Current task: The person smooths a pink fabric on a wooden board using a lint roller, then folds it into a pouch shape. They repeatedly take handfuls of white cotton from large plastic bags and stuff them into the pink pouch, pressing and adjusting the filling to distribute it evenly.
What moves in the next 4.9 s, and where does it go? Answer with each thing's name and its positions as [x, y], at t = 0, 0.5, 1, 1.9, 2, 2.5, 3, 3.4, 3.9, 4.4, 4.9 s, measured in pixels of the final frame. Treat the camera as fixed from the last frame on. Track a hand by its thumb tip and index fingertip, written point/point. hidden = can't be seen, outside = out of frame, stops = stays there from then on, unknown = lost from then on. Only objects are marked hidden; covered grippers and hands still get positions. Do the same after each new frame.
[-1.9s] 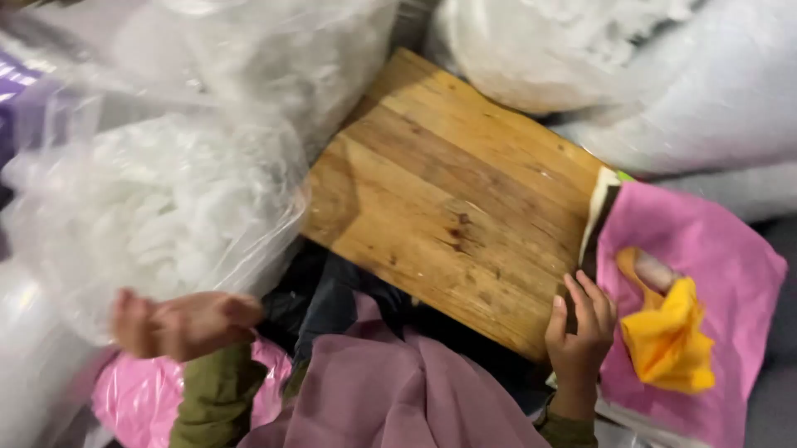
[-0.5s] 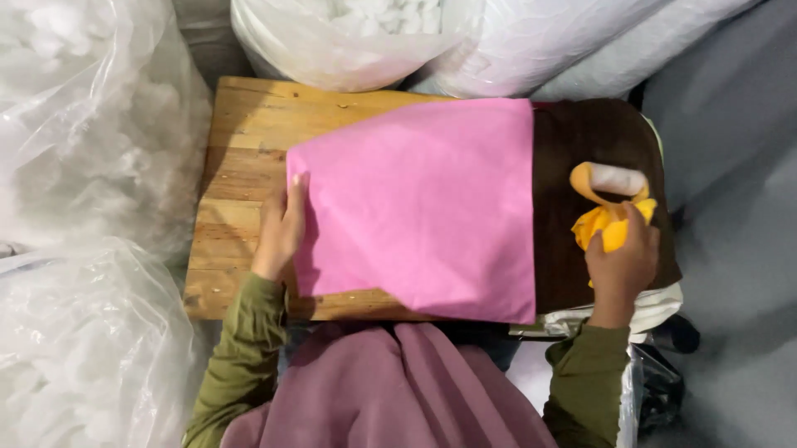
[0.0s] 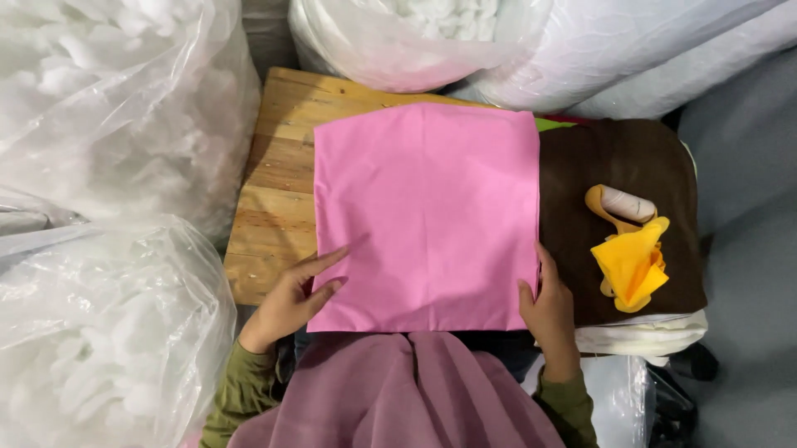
pink fabric cushion cover: [426, 219] [456, 98] [398, 207] stops
lint roller with orange handle: [623, 214] [623, 214] [623, 214] [559, 170] [485, 182] [422, 169] [369, 129] [435, 249] [302, 115] [490, 293] [318, 202]
left hand: [340, 288]/[348, 249] [288, 88]/[249, 3] [309, 276]/[288, 233] [312, 238]/[291, 199] [309, 242]/[286, 206] [269, 238]/[252, 201] [277, 203]/[265, 189] [267, 204]/[257, 206] [273, 204]/[262, 211] [275, 207]/[261, 217] [274, 209]/[262, 219]
right hand: [522, 288]/[536, 245] [661, 113]/[671, 102] [608, 242]/[612, 224] [580, 195]/[569, 158] [504, 199]/[488, 182] [443, 191]/[442, 173] [387, 145]/[377, 132] [463, 273]/[457, 247] [326, 133]/[319, 119] [519, 321]/[507, 298] [331, 221]/[326, 208]

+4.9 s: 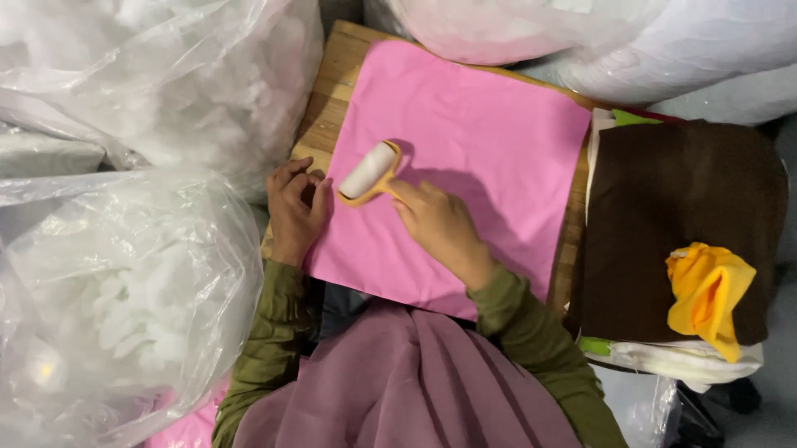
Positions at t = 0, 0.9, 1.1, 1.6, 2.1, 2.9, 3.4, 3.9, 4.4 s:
pink fabric cushion cover: [451, 174] [451, 174] [451, 174] [451, 174] [448, 191] [522, 183] [471, 199] [448, 181] [448, 181]
lint roller with orange handle: [382, 183] [547, 171] [540, 102] [565, 295] [528, 301] [625, 191] [718, 86] [530, 203] [463, 82]
left hand: [332, 182]/[318, 190] [417, 240]/[418, 213] [395, 229]/[389, 204] [381, 299]/[370, 220] [331, 280]/[339, 269] [276, 10]/[204, 39] [404, 66]/[382, 12] [457, 154]/[451, 111] [365, 120]/[361, 97]
right hand: [391, 203]/[386, 188] [552, 196]/[553, 176] [539, 120]/[541, 104] [551, 338]/[577, 306] [543, 340]/[553, 306] outside [646, 125]/[721, 108] [544, 234]/[539, 207] [473, 105]/[469, 82]

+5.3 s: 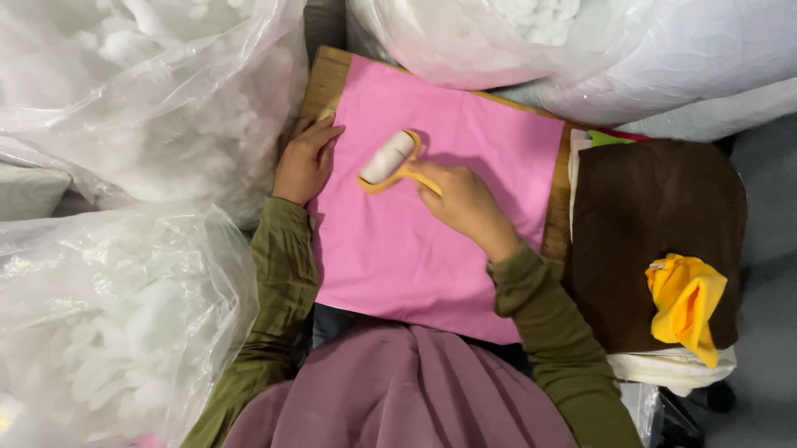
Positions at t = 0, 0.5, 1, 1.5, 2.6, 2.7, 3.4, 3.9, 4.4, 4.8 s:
pink fabric cushion cover: [431, 205] [431, 205] [431, 205] [431, 205] [437, 199] [436, 197] [457, 162] [447, 157] [441, 168] [441, 166]
lint roller with orange handle: [400, 171] [520, 292] [516, 164] [540, 224] [611, 234] stops
left hand: [331, 144]/[345, 129] [335, 143]/[347, 128] [353, 159]/[346, 127] [351, 157]/[343, 126] [459, 323]/[463, 316] [460, 299]/[463, 293] [371, 112]/[375, 94] [345, 155]/[360, 153] [316, 136]/[347, 123] [380, 167]/[379, 130]
right hand: [422, 189]/[407, 174] [541, 318]/[526, 294] [528, 183]/[525, 165] [551, 245]/[546, 225] [480, 318]/[479, 318] [494, 304]/[487, 304] [509, 242]/[517, 228] [560, 190]/[551, 179] [573, 191]/[546, 198] [533, 198]/[528, 199]

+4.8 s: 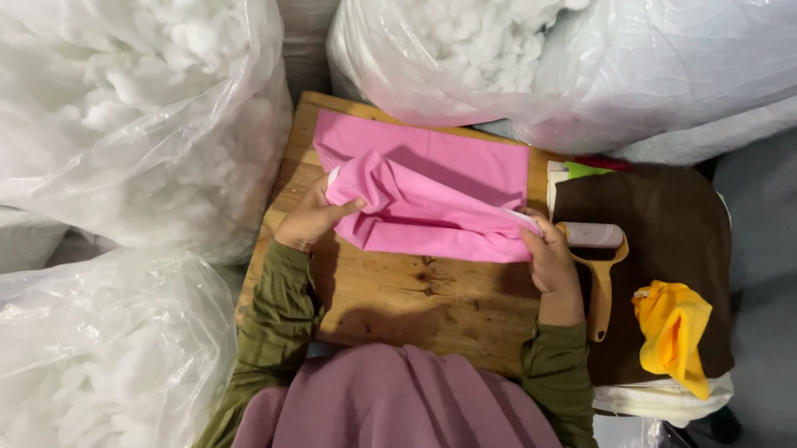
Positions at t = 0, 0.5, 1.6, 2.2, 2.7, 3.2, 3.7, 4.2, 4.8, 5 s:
pink fabric cushion cover: [427, 199] [416, 213] [436, 242] [424, 232] [432, 245] [455, 253] [436, 247] [430, 244] [434, 255] [438, 255]
left hand: [364, 205]/[363, 169] [298, 164]/[341, 163] [333, 228]/[353, 216] [309, 206]/[354, 208] [326, 219]/[335, 201] [376, 306]/[382, 266] [340, 217]/[353, 183] [306, 210]/[306, 176] [314, 245]/[327, 260] [346, 253]/[367, 251]
right hand: [517, 230]/[512, 230] [473, 259]/[505, 195] [550, 242]/[536, 236] [518, 243]/[517, 241] [512, 288]/[523, 243] [557, 232]/[539, 224] [539, 272]/[538, 248] [517, 308]/[524, 226] [535, 276]/[511, 286] [528, 266]/[505, 251]

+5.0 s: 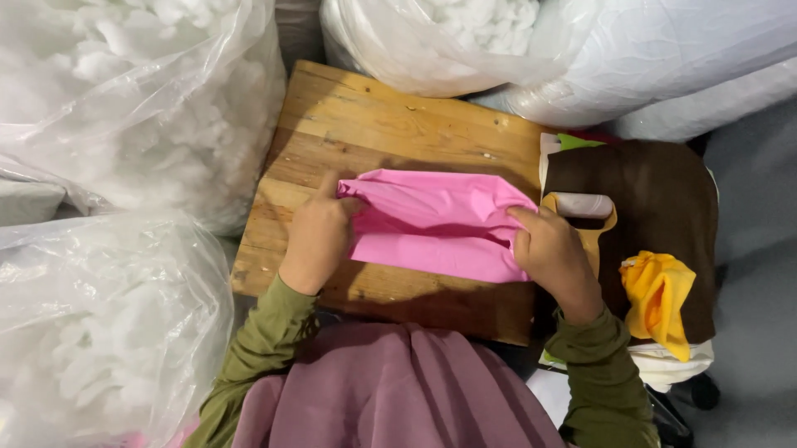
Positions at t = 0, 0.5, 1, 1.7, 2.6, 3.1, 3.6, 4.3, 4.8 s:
pink fabric cushion cover: [436, 225] [437, 219] [437, 208] stops
handful of white cotton stuffing: hidden hidden hidden hidden hidden outside outside [473, 178] [444, 201]
left hand: [346, 215]/[366, 214] [345, 251]/[354, 192] [373, 214]/[376, 176] [445, 128]/[454, 80] outside outside outside [465, 219]/[466, 157] [400, 205]/[395, 188]
right hand: [524, 231]/[503, 217] [506, 259]/[526, 196] [491, 230]/[497, 190] [527, 90]/[533, 58] [526, 14]/[480, 0] outside outside [493, 188]/[500, 155] [488, 233]/[493, 191]

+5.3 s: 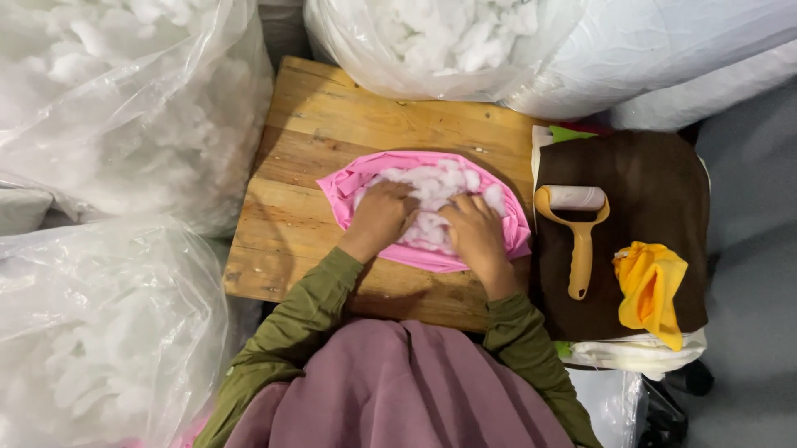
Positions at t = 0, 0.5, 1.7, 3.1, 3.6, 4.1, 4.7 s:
pink fabric cushion cover: [425, 214] [425, 214] [425, 214] [435, 220] [449, 212] [445, 216] [460, 226]
handful of white cotton stuffing: [430, 203] [430, 213] [428, 214] [428, 214] [418, 223] [433, 220] [451, 222]
left hand: [416, 211]/[415, 205] [420, 244]/[436, 186] [381, 195]/[391, 179] [354, 172]/[367, 161] [350, 182]/[352, 210] [391, 201]/[362, 136] [359, 240]/[380, 151]
right hand: [450, 229]/[441, 216] [427, 233]/[427, 193] [524, 221]/[501, 213] [498, 216]/[527, 198] [571, 225]/[579, 219] [531, 252]/[506, 253] [532, 281]/[555, 209]

